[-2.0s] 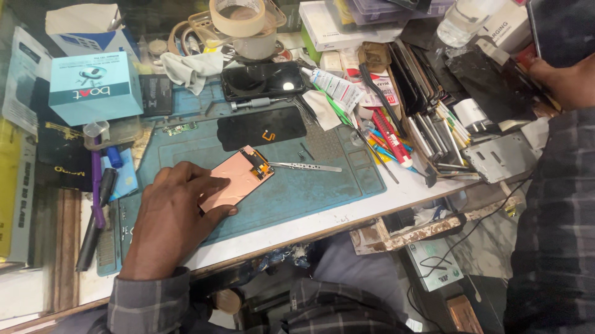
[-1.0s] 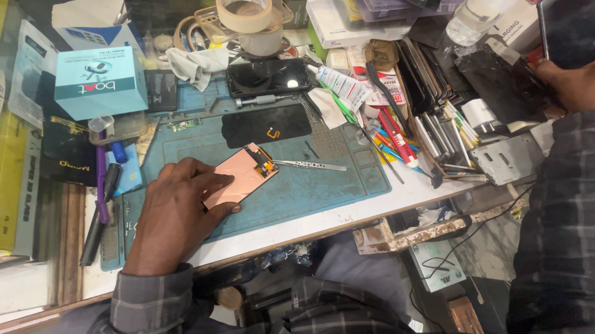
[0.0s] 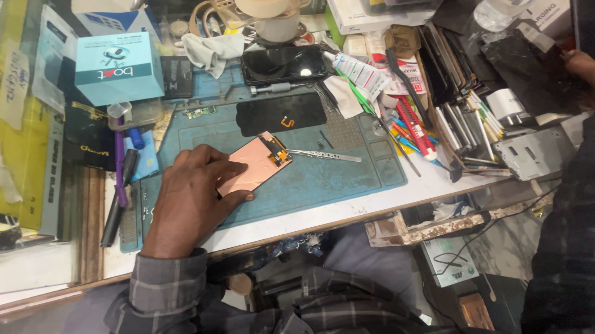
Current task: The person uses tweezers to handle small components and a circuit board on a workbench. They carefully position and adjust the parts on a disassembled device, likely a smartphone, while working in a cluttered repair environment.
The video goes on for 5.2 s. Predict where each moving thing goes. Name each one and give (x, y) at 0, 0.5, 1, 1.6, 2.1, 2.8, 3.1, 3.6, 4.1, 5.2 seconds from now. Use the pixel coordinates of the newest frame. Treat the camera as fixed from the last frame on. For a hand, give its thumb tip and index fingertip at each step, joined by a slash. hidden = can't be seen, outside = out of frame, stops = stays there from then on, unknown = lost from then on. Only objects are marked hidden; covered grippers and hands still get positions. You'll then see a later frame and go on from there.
copper-backed phone display: (253, 165) (252, 164) (254, 166) (252, 164) (251, 164) (251, 165) (251, 165) (249, 162) (247, 165) (235, 172)
metal tweezers: (324, 155) (324, 155) (324, 155) (324, 155) (324, 155) (324, 155) (324, 155) (324, 155) (324, 155) (291, 111)
smartphone with blue screen: (587, 23) outside outside outside outside (594, 28) (589, 29) (556, 33) hidden hidden
left hand: (248, 197)/(240, 168) (247, 196)/(240, 168) (249, 197)/(241, 168) (246, 196)/(239, 167) (245, 196)/(238, 167) (245, 198)/(237, 168) (245, 197)/(238, 168) (246, 197)/(237, 167) (238, 197)/(233, 165) (250, 196)/(228, 161)
right hand: (536, 55)/(538, 72) (553, 56)/(552, 68) (560, 59)/(558, 67) (564, 61)/(563, 66) (560, 61)/(560, 64) (556, 62)/(558, 65) (554, 62)/(557, 60) (532, 56)/(535, 55) (464, 85)/(465, 63) (294, 121)/(283, 100)

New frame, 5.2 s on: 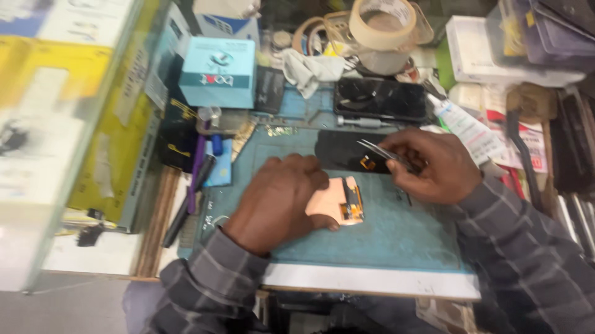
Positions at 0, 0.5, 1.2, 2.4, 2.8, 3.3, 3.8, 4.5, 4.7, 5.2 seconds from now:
copper-backed phone display: (324, 201) (333, 195) (347, 192) (333, 193) stops
metal tweezers: (390, 156) (422, 131) (452, 118) (444, 141) (431, 150) (425, 155) (425, 160) (422, 161) (421, 162) (417, 166)
thin black strip: (413, 190) (413, 190) (413, 190) hidden hidden hidden hidden (394, 194) (394, 195) (390, 198)
left hand: (336, 232)/(324, 192) (343, 214)/(337, 190) (352, 213)/(347, 193) (400, 246)/(394, 196) (404, 253)/(391, 198) (403, 254)/(391, 198) (402, 254)/(391, 203) (398, 248)/(390, 205) (398, 248)/(389, 203) (403, 261)/(386, 205)
right hand: (393, 168)/(388, 145) (431, 138)/(418, 130) (447, 135)/(443, 133) (443, 132)/(438, 120) (413, 166)/(417, 168) (409, 164)/(411, 166) (406, 172)/(410, 172) (405, 172)/(410, 172) (406, 173)/(410, 174) (399, 177)/(405, 177)

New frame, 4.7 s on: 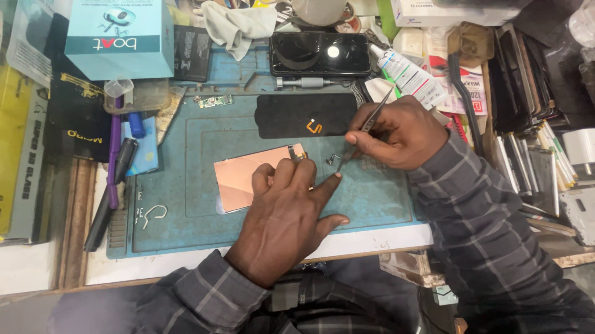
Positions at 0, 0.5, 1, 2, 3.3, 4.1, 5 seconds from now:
metal tweezers: (368, 122) (363, 128) (362, 136) (366, 130) (368, 128) (368, 134) (364, 136)
left hand: (346, 226)/(335, 176) (352, 241)/(332, 179) (348, 277)/(331, 177) (335, 277)/(331, 173) (335, 268)/(331, 172) (333, 266)/(329, 171) (342, 257)/(325, 172)
right hand: (351, 138)/(356, 139) (343, 145)/(350, 144) (342, 157)/(347, 156) (346, 146)/(353, 146) (347, 143)/(356, 144) (345, 150)/(348, 147) (343, 158)/(348, 154)

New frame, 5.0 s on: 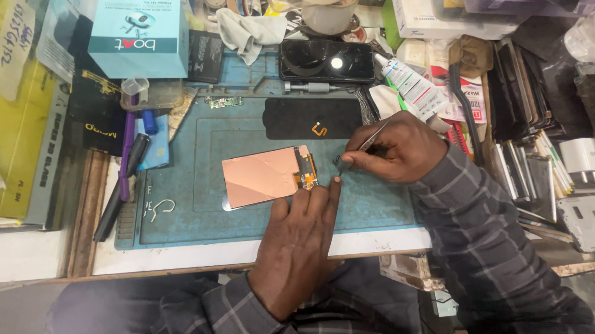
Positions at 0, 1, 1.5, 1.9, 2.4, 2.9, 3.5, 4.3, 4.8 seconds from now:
metal tweezers: (368, 141) (368, 127) (363, 128) (359, 128) (360, 133) (353, 134) (356, 134) (368, 131) (449, 121)
small green circuit board: (225, 102) (225, 102) (225, 102) (225, 102) (225, 102) (225, 100) (224, 104) (252, 134) (254, 131)
left hand: (344, 260)/(330, 175) (341, 273)/(333, 177) (314, 208)/(297, 156) (282, 187)/(265, 138) (244, 150)/(221, 97) (206, 107)/(210, 107) (207, 105)/(208, 107) (244, 141)/(243, 131) (247, 138)/(245, 130)
right hand: (348, 162)/(351, 158) (357, 136)/(370, 139) (352, 137)/(360, 132) (348, 139)/(360, 134) (350, 142)/(359, 137) (345, 147)/(359, 141) (346, 147)/(357, 139) (350, 140)/(356, 130) (386, 124)/(453, 67)

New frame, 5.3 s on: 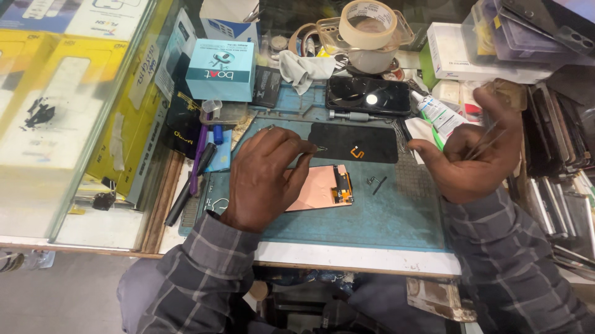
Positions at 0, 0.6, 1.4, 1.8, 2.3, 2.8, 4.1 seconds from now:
metal tweezers: (483, 144) (478, 148) (504, 135) (537, 143) (495, 143) (462, 153) (449, 141)
right hand: (421, 145)/(484, 100) (442, 137)/(465, 101) (461, 111)/(498, 105) (461, 122)/(510, 107) (436, 130)/(489, 101) (424, 139)/(467, 99) (427, 132)/(475, 93)

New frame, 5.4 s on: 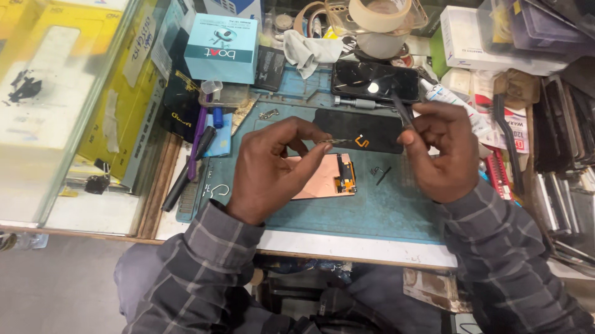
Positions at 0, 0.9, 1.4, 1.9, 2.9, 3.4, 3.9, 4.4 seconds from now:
metal tweezers: (405, 119) (375, 163) (376, 165) (371, 162) (374, 162) (375, 162) (387, 147) (411, 160)
small green circuit board: (337, 141) (325, 154) (327, 158) (330, 160) (314, 152) (320, 161) (316, 159) (316, 147)
left hand: (325, 145)/(319, 139) (323, 148)/(333, 135) (326, 149)/(336, 139) (331, 154)/(339, 141) (317, 144)/(326, 132) (322, 150)/(335, 136) (318, 147)/(334, 132) (314, 153)/(332, 132)
right hand: (408, 133)/(423, 109) (376, 173)/(370, 155) (375, 173)/(369, 155) (378, 174)/(368, 155) (378, 170)/(373, 158) (375, 171)/(369, 150) (384, 153)/(395, 129) (392, 154)/(400, 138)

